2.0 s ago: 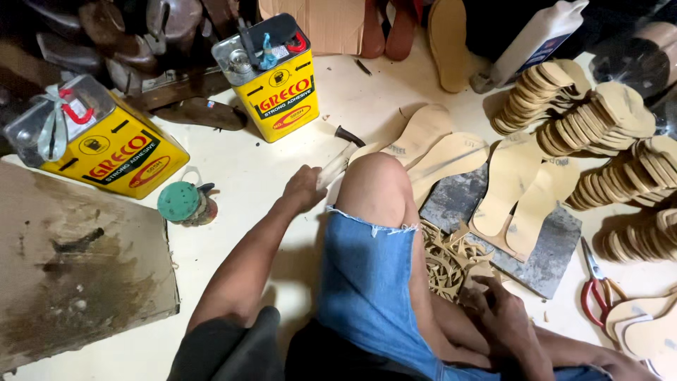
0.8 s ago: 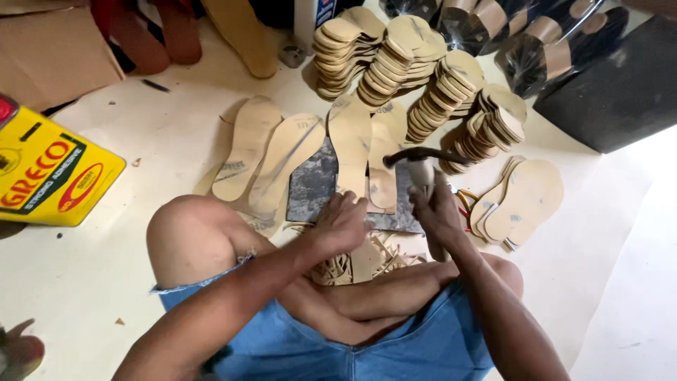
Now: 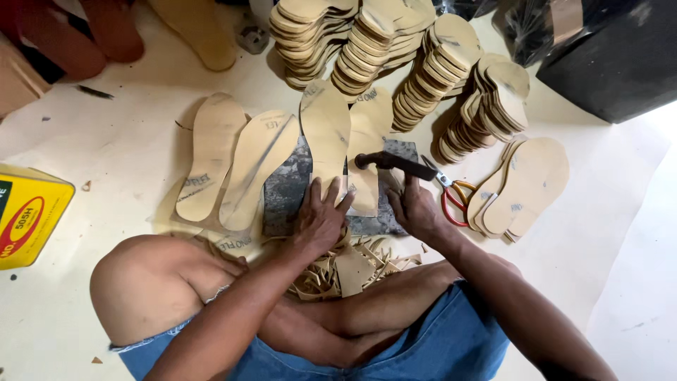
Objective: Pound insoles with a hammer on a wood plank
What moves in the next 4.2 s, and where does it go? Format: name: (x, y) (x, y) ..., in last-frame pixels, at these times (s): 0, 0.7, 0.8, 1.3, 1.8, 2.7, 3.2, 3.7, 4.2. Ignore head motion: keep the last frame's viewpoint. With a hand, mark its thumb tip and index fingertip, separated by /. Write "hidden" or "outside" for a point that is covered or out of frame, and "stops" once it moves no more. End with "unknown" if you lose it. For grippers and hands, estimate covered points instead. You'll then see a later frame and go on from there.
hammer with pale handle: (389, 171) (414, 175) (408, 182) (408, 218) (397, 220) (398, 205) (390, 215) (386, 206) (371, 172)
left hand: (344, 220)/(348, 194) (337, 220)/(348, 196) (341, 219)/(349, 192) (341, 222)/(350, 196) (349, 216)/(339, 202) (360, 220)/(360, 211) (326, 220)/(322, 228) (328, 201)/(322, 198) (325, 204)/(317, 188)
right hand: (383, 196)/(396, 179) (411, 197)/(420, 168) (408, 205)/(417, 185) (412, 228)/(415, 217) (398, 229)/(404, 216) (402, 226)/(413, 215) (400, 231)/(414, 229) (386, 224)/(394, 222) (375, 199)/(388, 190)

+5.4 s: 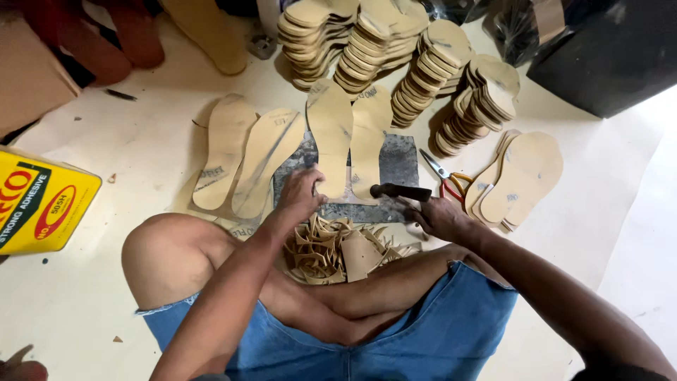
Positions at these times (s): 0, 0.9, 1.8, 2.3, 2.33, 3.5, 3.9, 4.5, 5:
hammer with pale handle: (401, 197) (342, 150) (344, 185) (354, 191) (357, 190) (352, 162) (354, 179) (421, 188) (416, 186)
pair of tan insoles on backing sheet: (349, 140) (349, 140) (349, 140) (349, 140) (349, 140) (349, 140) (349, 140) (351, 149) (162, 129)
left hand: (324, 201)/(320, 184) (328, 198)/(295, 166) (320, 204)/(299, 166) (322, 206)/(315, 174) (322, 206)/(315, 174) (326, 197)/(304, 165) (329, 204)/(306, 161) (342, 196)/(322, 170) (106, 151)/(96, 143)
right hand: (410, 214)/(423, 213) (347, 181)/(358, 173) (346, 213)/(352, 204) (369, 215)/(375, 209) (371, 215)/(378, 210) (353, 193)/(364, 187) (360, 208)/(368, 199) (401, 200)/(402, 205) (399, 195)/(399, 202)

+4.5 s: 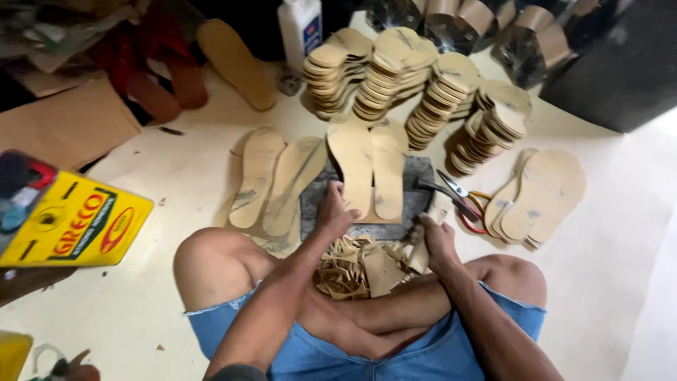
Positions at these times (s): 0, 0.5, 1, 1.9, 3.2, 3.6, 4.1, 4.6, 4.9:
hammer with pale handle: (439, 205) (434, 204) (437, 204) (443, 199) (384, 194) (380, 206) (379, 234) (363, 217) (359, 201)
pair of tan insoles on backing sheet: (369, 169) (204, 157) (197, 183) stops
pair of tan insoles on backing sheet: (274, 182) (274, 182) (280, 182) (369, 172) (363, 169) stops
left hand: (362, 214)/(343, 190) (159, 177)/(151, 171) (275, 189)/(253, 158) (345, 194)/(320, 157) (352, 215)/(337, 187) (348, 228)/(339, 193) (335, 231)/(339, 194) (332, 227)/(318, 176) (333, 225)/(314, 176)
right hand: (419, 217)/(421, 223) (417, 212)/(418, 219) (418, 214)/(418, 222) (426, 211)/(432, 215) (379, 221)/(393, 214) (379, 232)/(389, 224) (385, 250)/(390, 240) (378, 232)/(379, 227) (367, 227)/(376, 217)

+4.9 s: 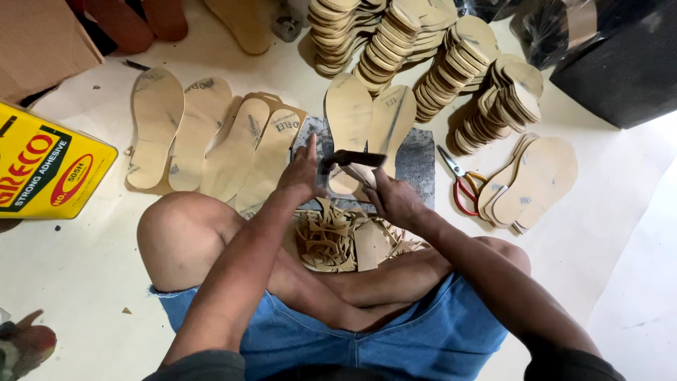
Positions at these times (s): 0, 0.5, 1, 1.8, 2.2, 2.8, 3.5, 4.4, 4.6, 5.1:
hammer with pale handle: (358, 168) (359, 146) (371, 189) (363, 201) (359, 167) (417, 136) (416, 151) (413, 169) (405, 181) (387, 205)
left hand: (326, 191)/(310, 135) (327, 196)/(313, 139) (326, 191)/(335, 152) (329, 195)/(337, 153) (333, 197)/(335, 152) (333, 197)/(336, 162) (334, 196)/(341, 162) (332, 196)/(333, 156) stops
right hand: (364, 197)/(373, 187) (363, 173)/(375, 170) (382, 210)/(387, 197) (378, 223)/(382, 208) (372, 193)/(376, 183) (398, 158)/(415, 138) (411, 179)/(425, 172) (411, 191)/(425, 187) (408, 203)/(418, 192) (395, 216)/(399, 206)

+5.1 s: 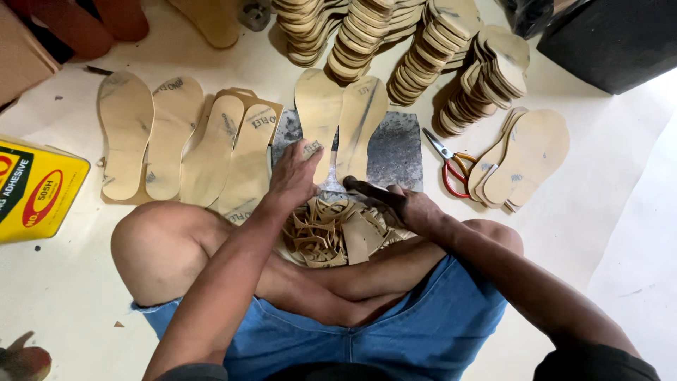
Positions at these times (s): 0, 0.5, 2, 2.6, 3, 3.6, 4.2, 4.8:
hammer with pale handle: (376, 198) (367, 177) (396, 155) (442, 160) (434, 157) (430, 158) (434, 163) (422, 163)
pair of tan insoles on backing sheet: (337, 127) (337, 127) (337, 127) (338, 137) (259, 102) (144, 135) stops
left hand: (318, 188)/(320, 151) (317, 191)/(320, 154) (332, 193)/(337, 164) (331, 185)/(301, 151) (224, 128)/(220, 109) (252, 141)/(234, 124) (319, 193)/(294, 162) (345, 223)/(340, 210)
right hand: (385, 209)/(388, 198) (372, 195)/(383, 193) (393, 181)/(410, 172) (418, 174)/(426, 166) (414, 180)/(419, 175) (412, 178)/(420, 175) (413, 182)/(418, 179) (407, 182)/(416, 184)

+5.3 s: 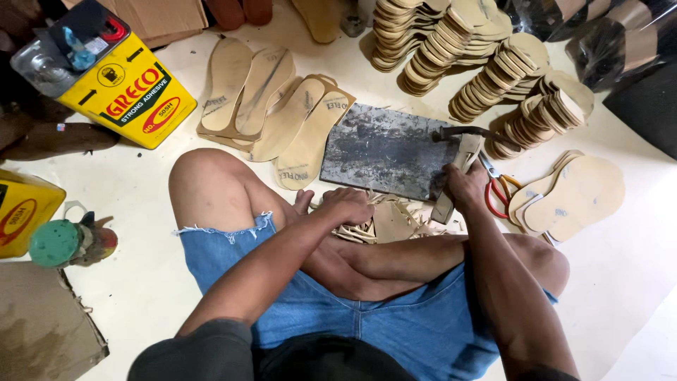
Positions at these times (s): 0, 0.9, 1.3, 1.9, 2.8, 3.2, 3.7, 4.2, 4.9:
hammer with pale handle: (468, 151) (477, 157) (476, 168) (474, 156) (478, 149) (451, 153) (423, 154) (396, 135) (411, 129)
pair of tan insoles on backing sheet: (304, 127) (304, 127) (304, 127) (316, 120) (363, 116) stops
left hand: (375, 207)/(364, 207) (381, 237)/(373, 222) (387, 199)/(362, 199) (337, 129)/(349, 89) (365, 161)/(357, 156) (361, 165)/(340, 126) (379, 202)/(367, 209) (371, 192)/(372, 157) (367, 197)/(375, 160)
right hand: (449, 168)/(453, 167) (453, 171)/(458, 174) (461, 179)/(463, 188) (451, 169)/(454, 175) (448, 169)/(451, 169) (438, 172)/(448, 173) (412, 171)/(422, 160) (386, 156)/(400, 147) (403, 152)/(415, 150)

